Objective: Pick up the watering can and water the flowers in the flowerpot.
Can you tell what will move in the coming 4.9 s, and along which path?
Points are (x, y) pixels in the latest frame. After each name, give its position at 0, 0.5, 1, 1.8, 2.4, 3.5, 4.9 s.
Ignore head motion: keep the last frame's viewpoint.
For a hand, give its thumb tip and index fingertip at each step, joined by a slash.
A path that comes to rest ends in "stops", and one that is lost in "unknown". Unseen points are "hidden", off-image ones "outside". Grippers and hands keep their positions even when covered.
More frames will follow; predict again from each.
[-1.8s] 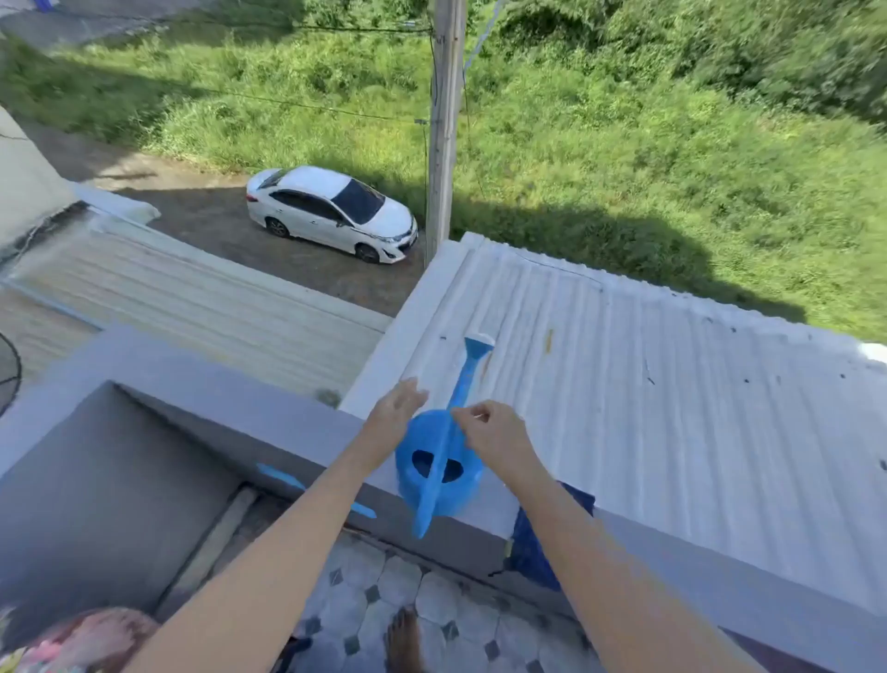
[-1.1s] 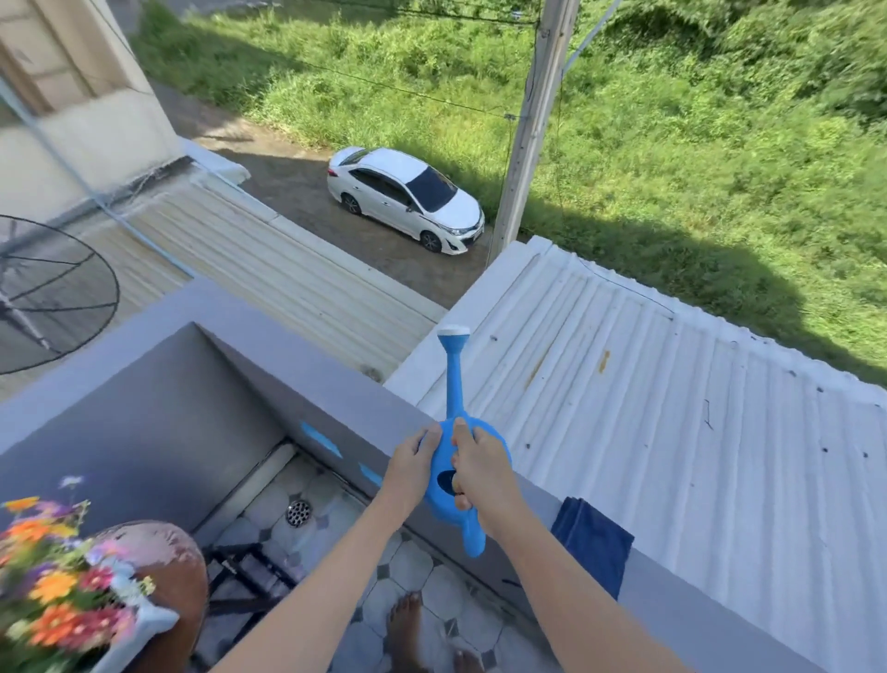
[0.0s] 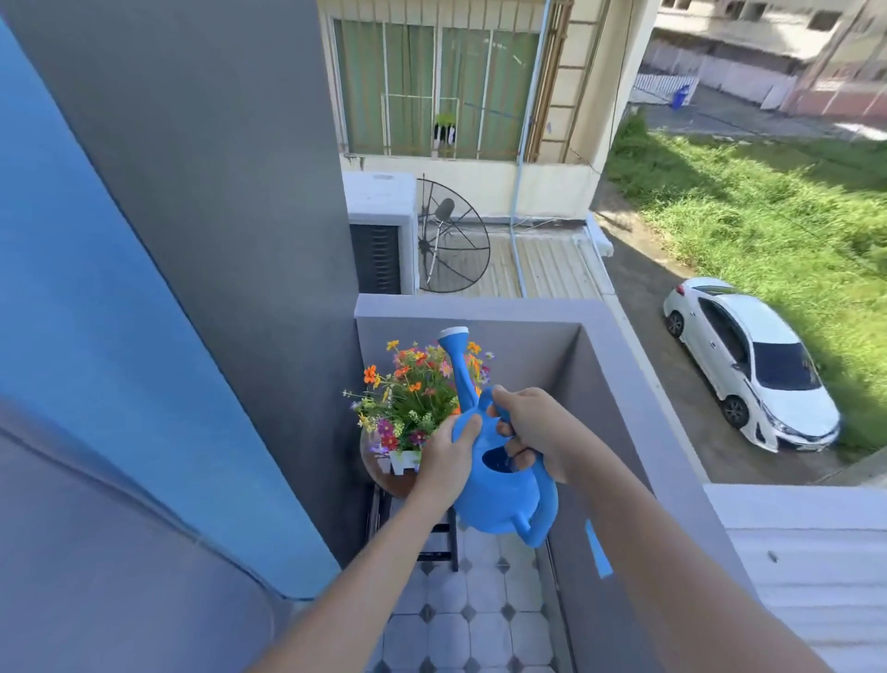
blue watering can: (496, 476) (469, 464) (457, 439) (506, 445) (463, 467) (515, 511) (483, 390)
left hand: (481, 413)/(489, 423) (453, 404)/(465, 418) (441, 380)/(452, 395) (488, 388)/(495, 409) (441, 404)/(450, 422) (498, 438)/(505, 452) (469, 344)/(472, 365)
right hand: (496, 388)/(492, 418) (469, 379)/(466, 403) (456, 351)/(451, 380) (502, 358)/(497, 385) (454, 376)/(450, 404) (517, 413)/(507, 441) (483, 315)/(478, 339)

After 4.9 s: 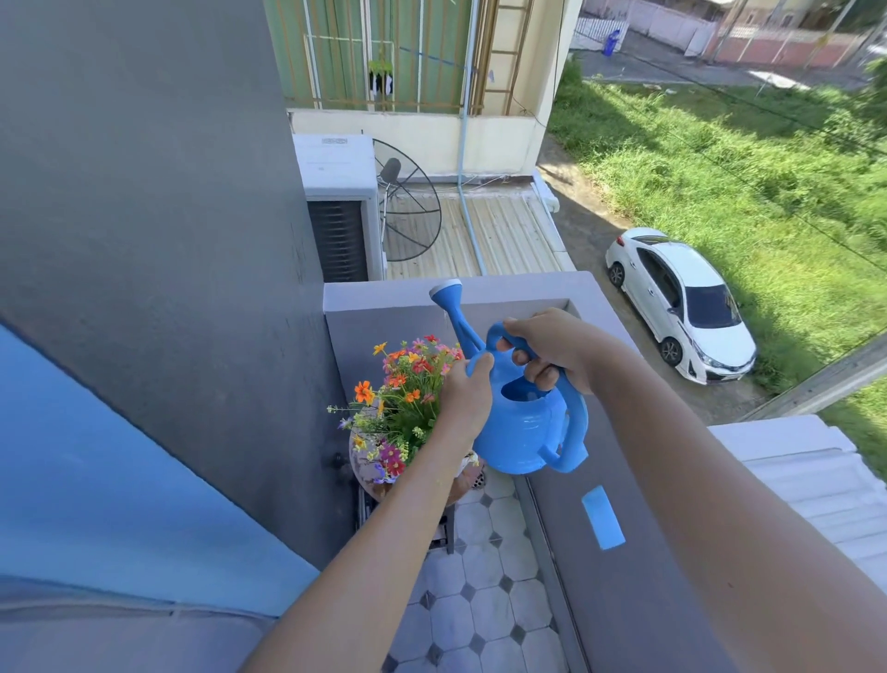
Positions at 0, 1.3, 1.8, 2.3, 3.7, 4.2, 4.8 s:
blue watering can: (520, 415) (501, 519) (559, 531) (577, 525) (823, 606) (835, 614) (832, 618)
left hand: (489, 355)/(492, 377) (447, 465)/(454, 478) (518, 465)/(521, 480) (578, 462)/(576, 473) (848, 585)/(832, 567) (851, 584)/(848, 577) (848, 572)/(820, 550)
right hand: (508, 322)/(504, 351) (456, 430)/(466, 468) (538, 429)/(537, 467) (624, 453)/(607, 478) outside outside/(880, 604) outside

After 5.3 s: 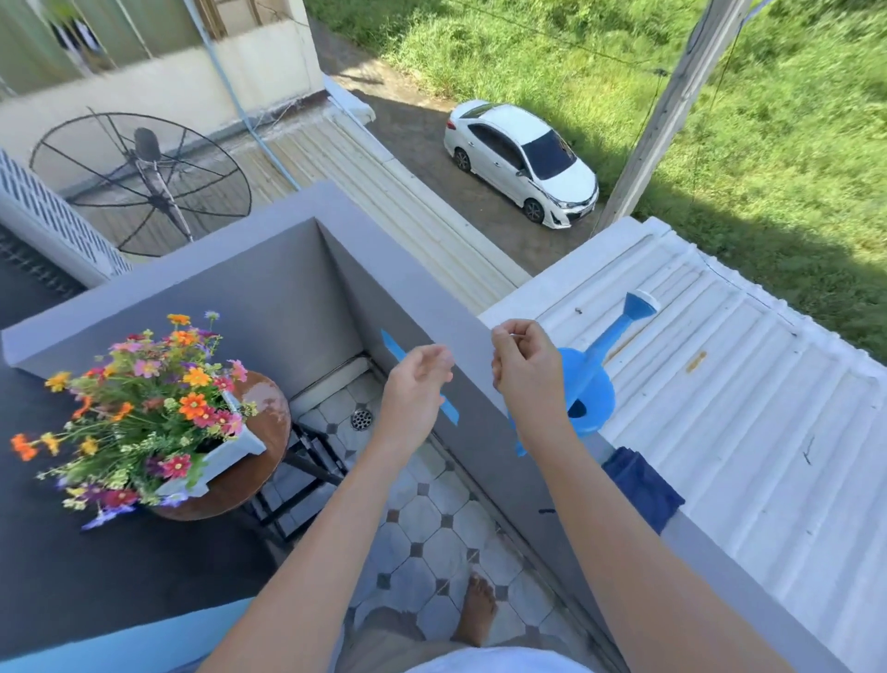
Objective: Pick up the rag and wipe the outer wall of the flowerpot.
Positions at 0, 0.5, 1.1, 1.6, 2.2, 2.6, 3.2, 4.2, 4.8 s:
dark blue rag: (640, 488) (640, 488) (626, 518) (448, 461) (297, 426) (290, 401) (255, 331) (217, 265) (163, 333)
white flowerpot with colorful flowers: (159, 427) (159, 427) (159, 427) (159, 427) (159, 427) (186, 421) (147, 389) (87, 290) (37, 262)
left hand: (447, 351)/(453, 350) (657, 458)/(656, 444) (615, 513)/(606, 508) (421, 460)/(423, 463) (237, 442)/(253, 436) (237, 449)/(241, 441) (141, 458)/(135, 456) (76, 365)/(59, 378) (35, 335)/(20, 342)
right hand: (498, 329)/(496, 337) (685, 476)/(678, 473) (629, 518)/(641, 537) (454, 454)/(477, 484) (305, 407)/(321, 426) (303, 387)/(309, 402) (242, 348)/(257, 324) (197, 230)/(205, 237) (160, 365)/(157, 365)

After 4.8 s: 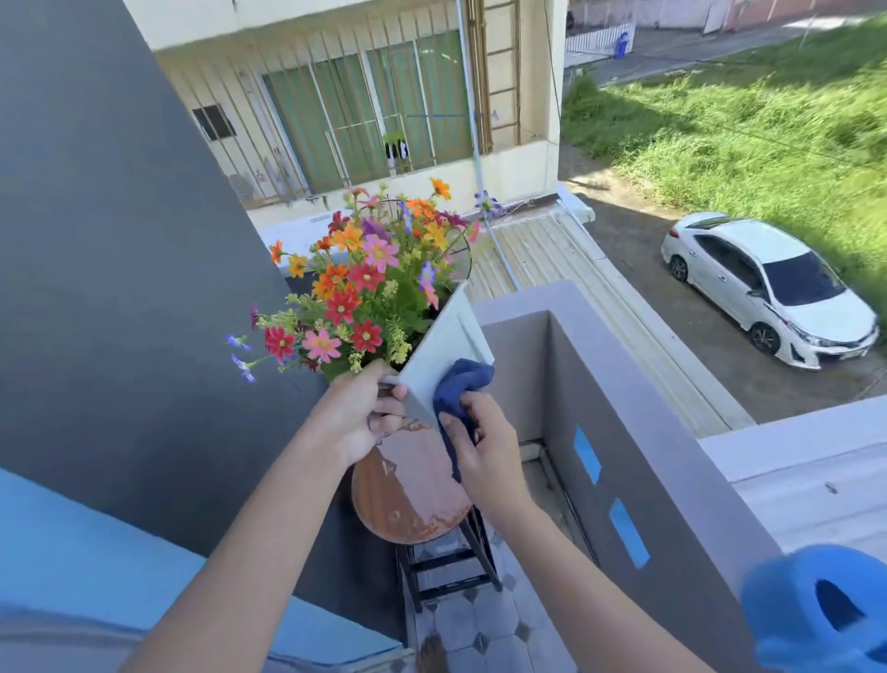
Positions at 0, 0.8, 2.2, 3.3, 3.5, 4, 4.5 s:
dark blue rag: (459, 395) (516, 343) (560, 377) (505, 428) (495, 423) (521, 331) (463, 399)
white flowerpot with colorful flowers: (388, 319) (403, 302) (466, 286) (455, 300) (445, 302) (398, 299) (385, 273)
left hand: (390, 374)/(388, 379) (413, 366)/(413, 374) (399, 331)/(388, 352) (464, 334)/(428, 353) (437, 351)/(434, 361) (392, 369)/(422, 373) (376, 347)/(395, 347)
right hand: (449, 419)/(454, 421) (511, 336)/(513, 338) (540, 299)/(550, 304) (507, 356)/(522, 357) (494, 358)/(503, 350) (526, 299)/(526, 297) (453, 388)/(456, 384)

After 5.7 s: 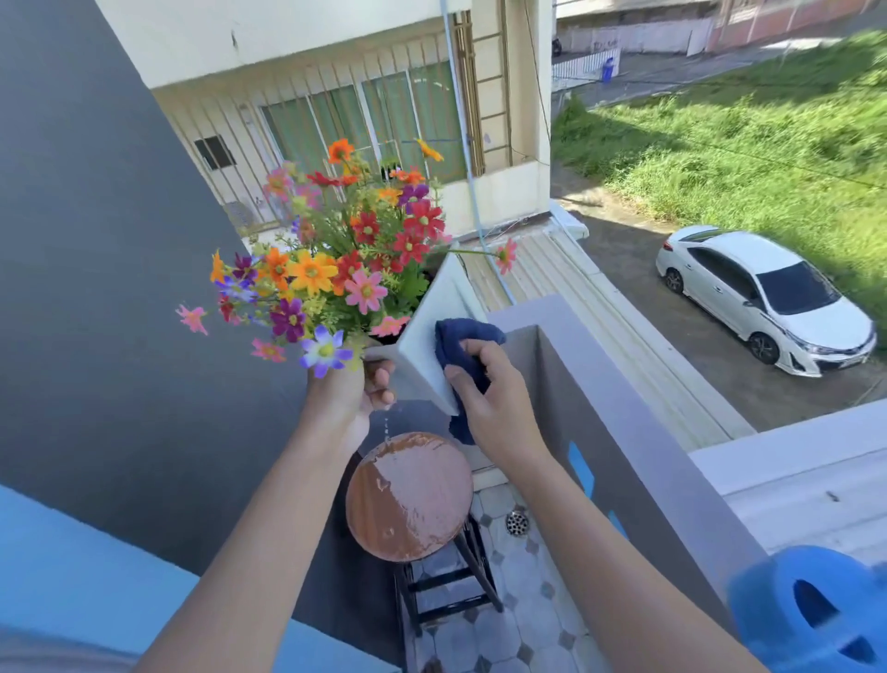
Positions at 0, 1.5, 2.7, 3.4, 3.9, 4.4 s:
dark blue rag: (464, 361) (505, 406) (466, 388) (442, 387) (480, 359) (453, 415)
white flowerpot with colorful flowers: (363, 284) (406, 342) (368, 320) (348, 302) (353, 319) (315, 341)
left hand: (361, 343)/(377, 346) (350, 381)/(363, 393) (402, 383)/(406, 392) (369, 367)/(372, 376) (376, 392)/(376, 405) (322, 414)/(320, 425)
right hand: (456, 369)/(452, 360) (476, 358)/(497, 345) (475, 345)/(473, 341) (434, 396)/(433, 386) (480, 328)/(476, 313) (449, 370)/(438, 361)

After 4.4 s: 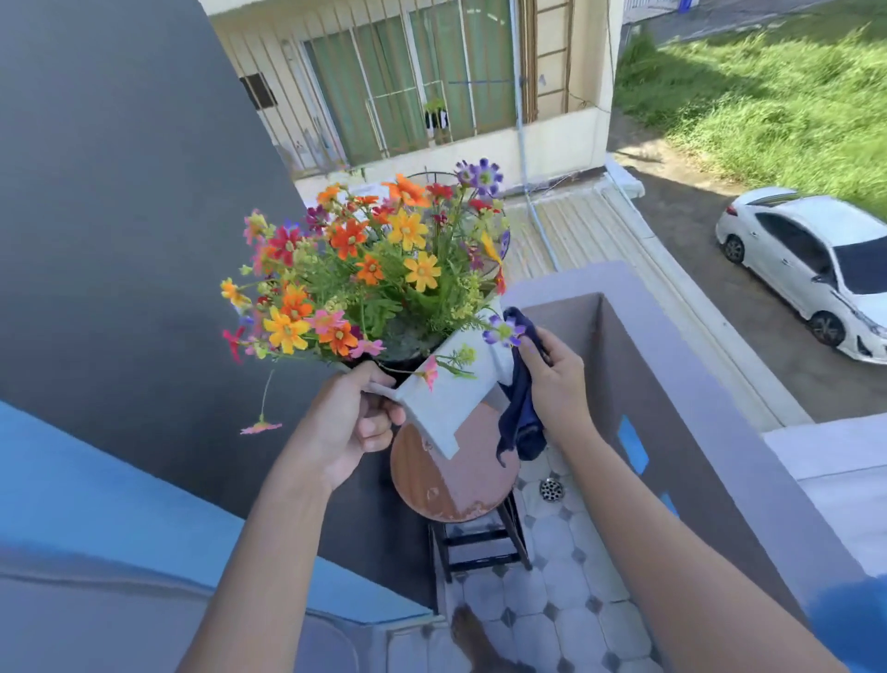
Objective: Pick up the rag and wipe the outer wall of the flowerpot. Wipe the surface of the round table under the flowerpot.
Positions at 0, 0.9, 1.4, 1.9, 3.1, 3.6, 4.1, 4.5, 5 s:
dark blue rag: (523, 391) (431, 438) (429, 441) (478, 411) (497, 440) (419, 470) (489, 413) (408, 465) (465, 393)
white flowerpot with colorful flowers: (385, 303) (359, 290) (358, 304) (361, 290) (370, 315) stops
left hand: (390, 383)/(390, 396) (377, 342)/(387, 344) (372, 353)/(383, 355) (376, 335)/(386, 336) (384, 349)/(393, 351) (385, 353)/(395, 355) (383, 351)/(392, 353) stops
right hand: (521, 342)/(510, 330) (430, 407)/(424, 406) (431, 482)/(426, 449) (481, 429)/(486, 408) (497, 459)/(499, 443) (423, 497)/(414, 480) (489, 428)/(490, 414) (410, 488)/(400, 476) (467, 410)/(464, 396)

